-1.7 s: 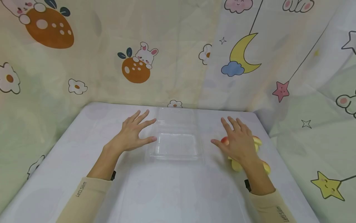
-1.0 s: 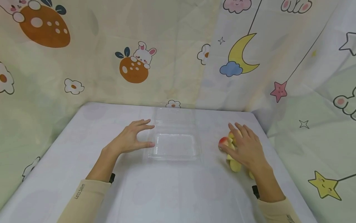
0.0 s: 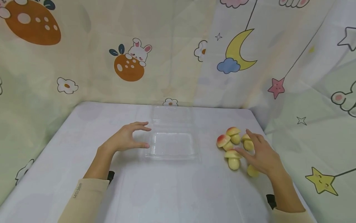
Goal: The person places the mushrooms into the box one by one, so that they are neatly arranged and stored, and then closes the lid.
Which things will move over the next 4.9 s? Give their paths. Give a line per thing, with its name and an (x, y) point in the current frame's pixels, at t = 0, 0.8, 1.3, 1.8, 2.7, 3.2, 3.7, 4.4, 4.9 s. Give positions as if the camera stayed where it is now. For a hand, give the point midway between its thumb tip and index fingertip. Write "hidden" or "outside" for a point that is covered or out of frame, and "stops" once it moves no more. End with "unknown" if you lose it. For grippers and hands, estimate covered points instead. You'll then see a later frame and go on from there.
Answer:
yellow toy mushroom with red-tinged cap: (253, 170) (253, 170) (253, 170) (253, 170) (254, 159) (254, 152) (252, 149) (239, 141) (228, 134)
right hand: (245, 141) (256, 149) (258, 155) (256, 158) (257, 158) (259, 151) (258, 148) (246, 141) (235, 134)

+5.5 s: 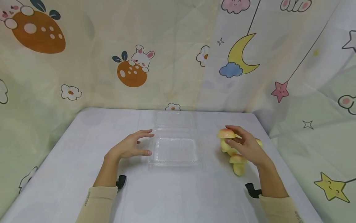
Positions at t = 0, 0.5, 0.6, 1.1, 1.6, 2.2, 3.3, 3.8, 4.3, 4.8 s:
yellow toy mushroom with red-tinged cap: (226, 139) (218, 136) (216, 135) (209, 134) (204, 132) (196, 132) (181, 133) (176, 135) (170, 138) (166, 141)
right hand: (228, 135) (219, 133) (217, 133) (210, 131) (203, 130) (196, 130) (181, 131) (176, 133) (169, 136) (165, 139)

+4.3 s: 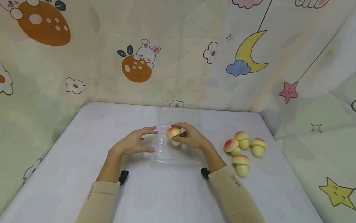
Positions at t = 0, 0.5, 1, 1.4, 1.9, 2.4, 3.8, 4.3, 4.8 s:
yellow toy mushroom with red-tinged cap: (174, 136) (170, 139) stops
right hand: (173, 134) (169, 137) (165, 137) (165, 137) (166, 136) (172, 135) (187, 136) (194, 138) (202, 139)

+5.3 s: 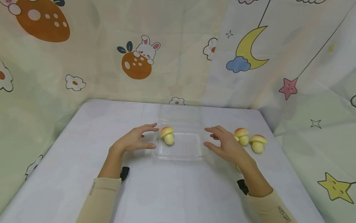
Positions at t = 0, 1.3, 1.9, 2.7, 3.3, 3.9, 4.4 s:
yellow toy mushroom with red-tinged cap: (239, 167) (239, 167) (239, 167) (239, 167) (239, 167) (247, 161) (248, 160)
right hand: (206, 138) (227, 145) (234, 148) (244, 151) (244, 154) stops

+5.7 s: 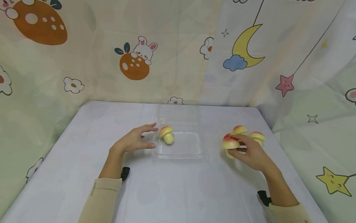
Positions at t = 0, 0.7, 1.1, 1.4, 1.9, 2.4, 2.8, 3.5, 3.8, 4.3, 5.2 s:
yellow toy mushroom with red-tinged cap: (231, 147) (225, 142) (222, 140) (219, 136) (211, 135) (203, 133) (196, 131) (189, 130) (186, 130) (183, 133) (180, 135)
right hand: (231, 145) (226, 140) (223, 137) (219, 134) (212, 132) (204, 131) (197, 129) (189, 129) (186, 129) (183, 131) (180, 134)

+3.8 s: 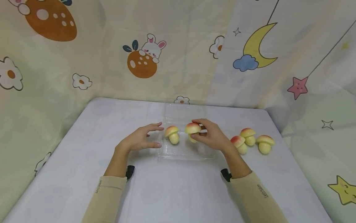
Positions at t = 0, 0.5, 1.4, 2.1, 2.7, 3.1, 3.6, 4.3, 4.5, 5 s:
yellow toy mushroom with red-tinged cap: (193, 131) (190, 134) (187, 136) stops
right hand: (193, 130) (189, 132) (186, 134) (185, 134) (186, 131) (190, 131) (192, 132) (205, 133) (212, 132) (219, 134)

